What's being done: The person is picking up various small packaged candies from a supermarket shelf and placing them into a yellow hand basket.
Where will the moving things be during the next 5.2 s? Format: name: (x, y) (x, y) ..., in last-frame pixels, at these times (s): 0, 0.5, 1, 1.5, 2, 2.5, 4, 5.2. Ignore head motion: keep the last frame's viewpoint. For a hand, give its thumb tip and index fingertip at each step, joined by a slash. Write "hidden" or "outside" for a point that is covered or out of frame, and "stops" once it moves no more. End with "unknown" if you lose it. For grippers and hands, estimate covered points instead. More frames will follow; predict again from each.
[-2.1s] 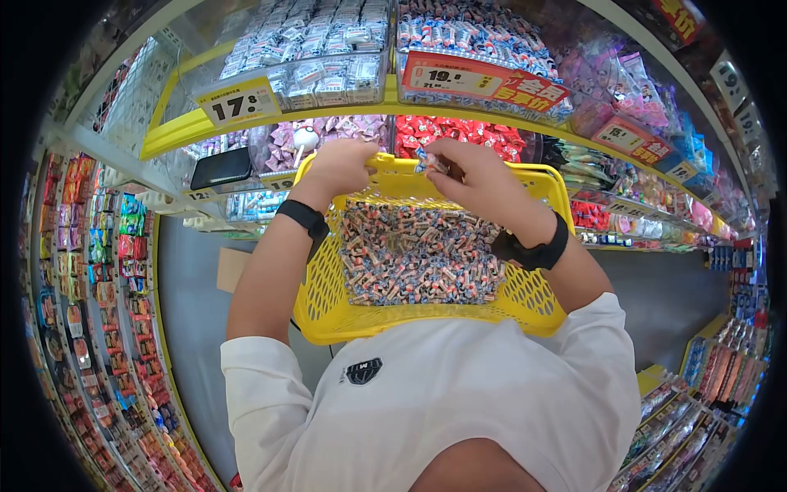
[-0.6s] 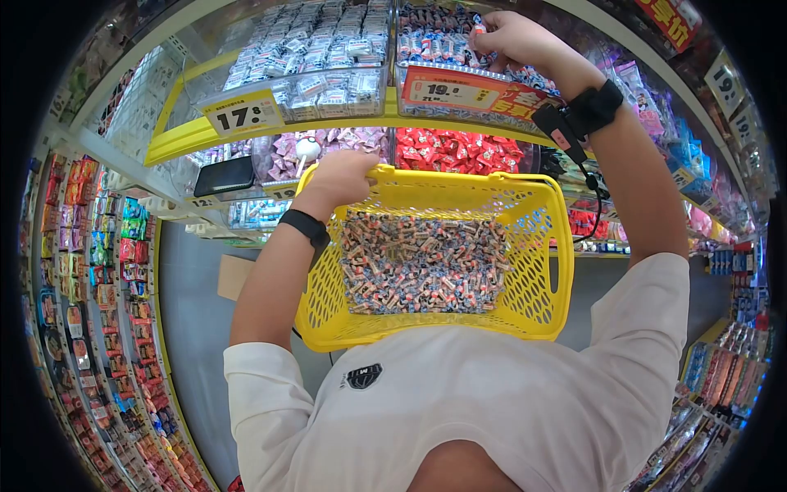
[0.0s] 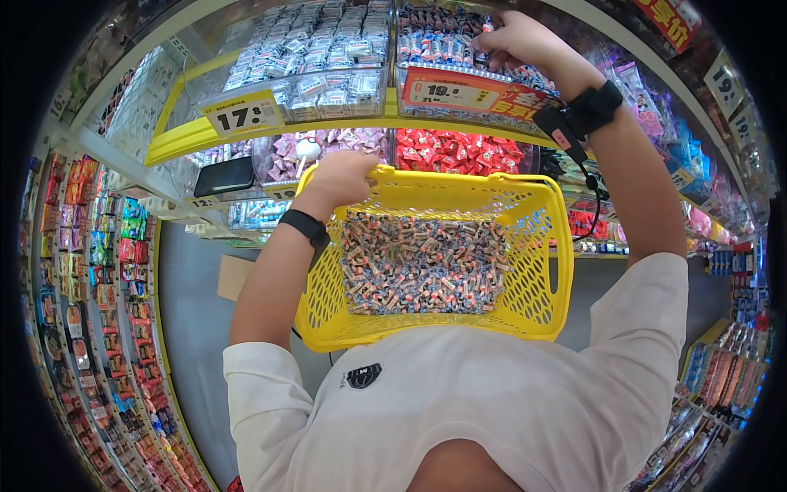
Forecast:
blue and white wrapped candy: (486, 33) (481, 51) (484, 50) (479, 54) (480, 52) (479, 54) hidden hidden
right hand: (472, 44)/(483, 37) (475, 48)/(487, 56) (479, 49)/(493, 60) (471, 57)/(482, 62) (478, 49)/(481, 52) (473, 52)/(486, 57) (443, 220)/(449, 220) (429, 245)/(421, 237)

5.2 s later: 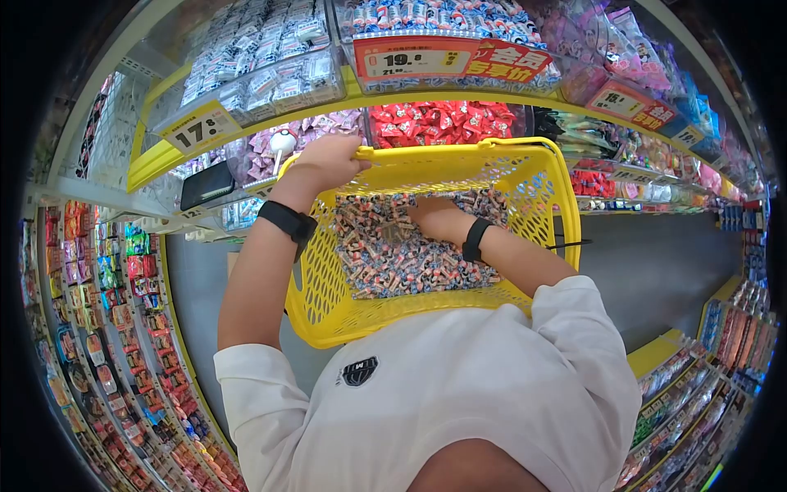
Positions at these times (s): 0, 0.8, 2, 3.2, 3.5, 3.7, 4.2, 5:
blue and white wrapped candy: hidden (414, 193) (470, 1) (440, 13) (435, 10) (440, 10) (440, 10) hidden
right hand: (426, 221)/(417, 213) (420, 198)/(414, 193) outside (438, 26)/(434, 4) (440, 10)/outside (451, 7)/outside (460, 14)/(442, 4) (503, 92)/(489, 81)

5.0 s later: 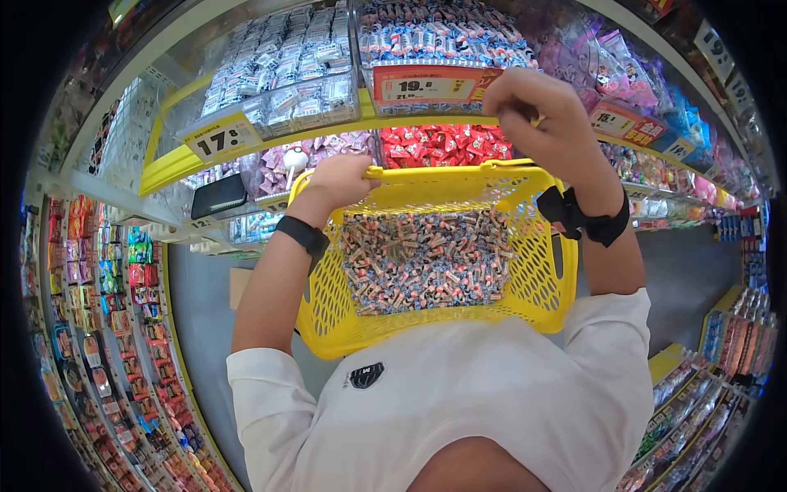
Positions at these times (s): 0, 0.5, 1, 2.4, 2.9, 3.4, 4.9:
blue and white wrapped candy: hidden hidden hidden (498, 55) (473, 34) (475, 42) hidden
right hand: (504, 116)/(492, 107) (436, 231)/(434, 228) (438, 251)/(431, 244) (494, 45)/(489, 41) (479, 30)/(474, 24) (476, 35)/(475, 29) (469, 67)/(458, 55)

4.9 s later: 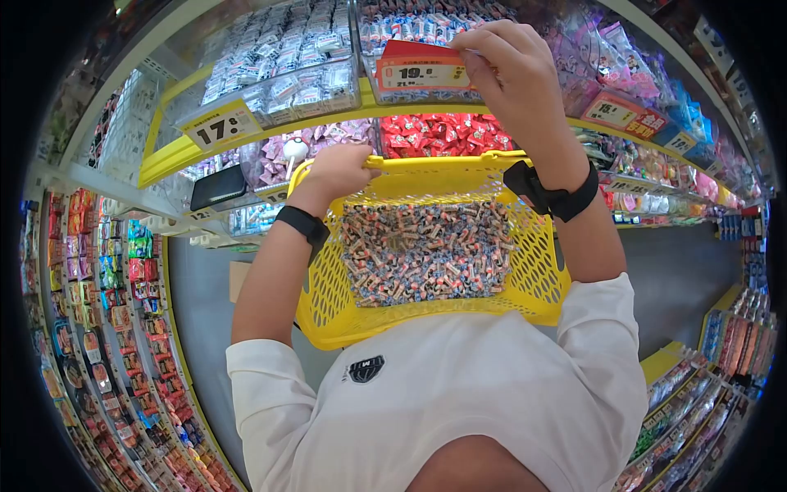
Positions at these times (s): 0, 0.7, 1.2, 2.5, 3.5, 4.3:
blue and white wrapped candy: hidden hidden hidden hidden (415, 168) (487, 17)
right hand: (469, 53)/(459, 42) (418, 75)/(385, 67) (401, 84)/(374, 71) (416, 241)/(409, 237) (425, 183)/(414, 177) (489, 16)/(487, 11)

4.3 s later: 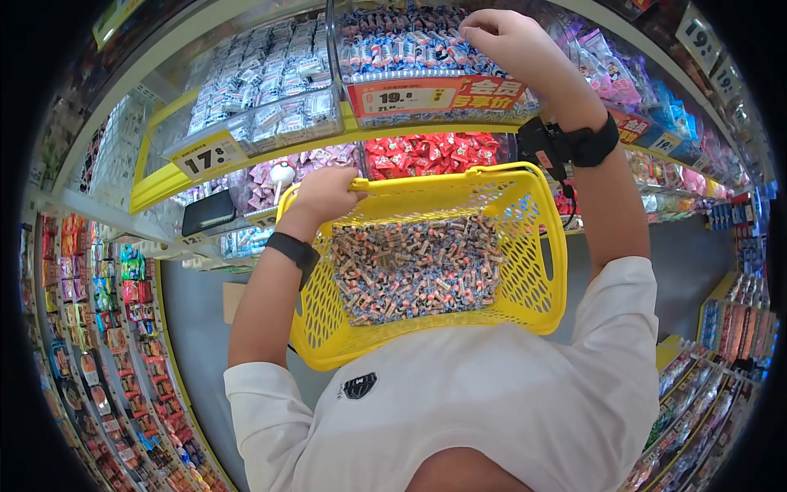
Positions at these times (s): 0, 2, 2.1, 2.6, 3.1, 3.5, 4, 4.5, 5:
blue and white wrapped candy: hidden hidden hidden hidden (400, 214) (476, 98) (479, 36) (472, 44) hidden
right hand: (468, 33)/(466, 27) (407, 265)/(408, 261) (409, 267)/(406, 262) (411, 260)/(402, 257) (411, 221)/(404, 218) (481, 101)/(471, 92) (479, 32)/(485, 28) (475, 41)/(477, 47) (480, 32)/(487, 37)

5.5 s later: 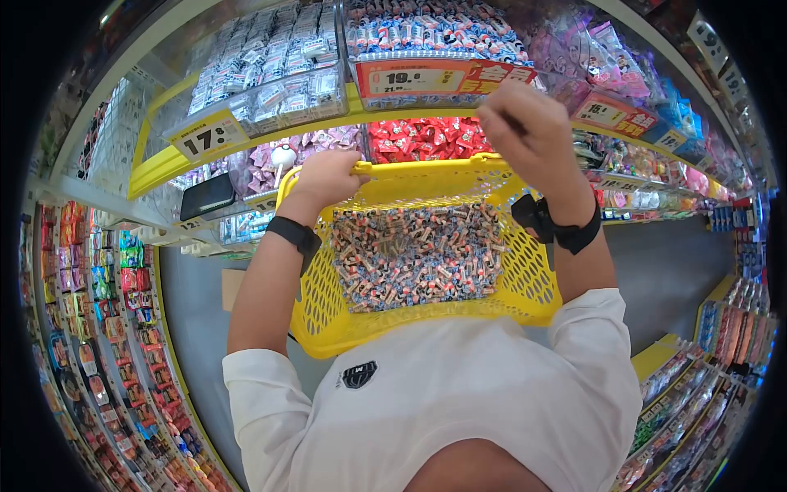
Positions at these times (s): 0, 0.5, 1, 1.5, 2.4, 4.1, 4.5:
blue and white wrapped candy: hidden hidden hidden hidden (465, 90) (489, 33) (484, 38)
right hand: (482, 115)/(485, 114) (410, 233)/(416, 230) (424, 246)/(417, 241) (427, 238)/(420, 230) (471, 119)/(459, 109) (489, 28)/(499, 32) (493, 34)/(489, 34)

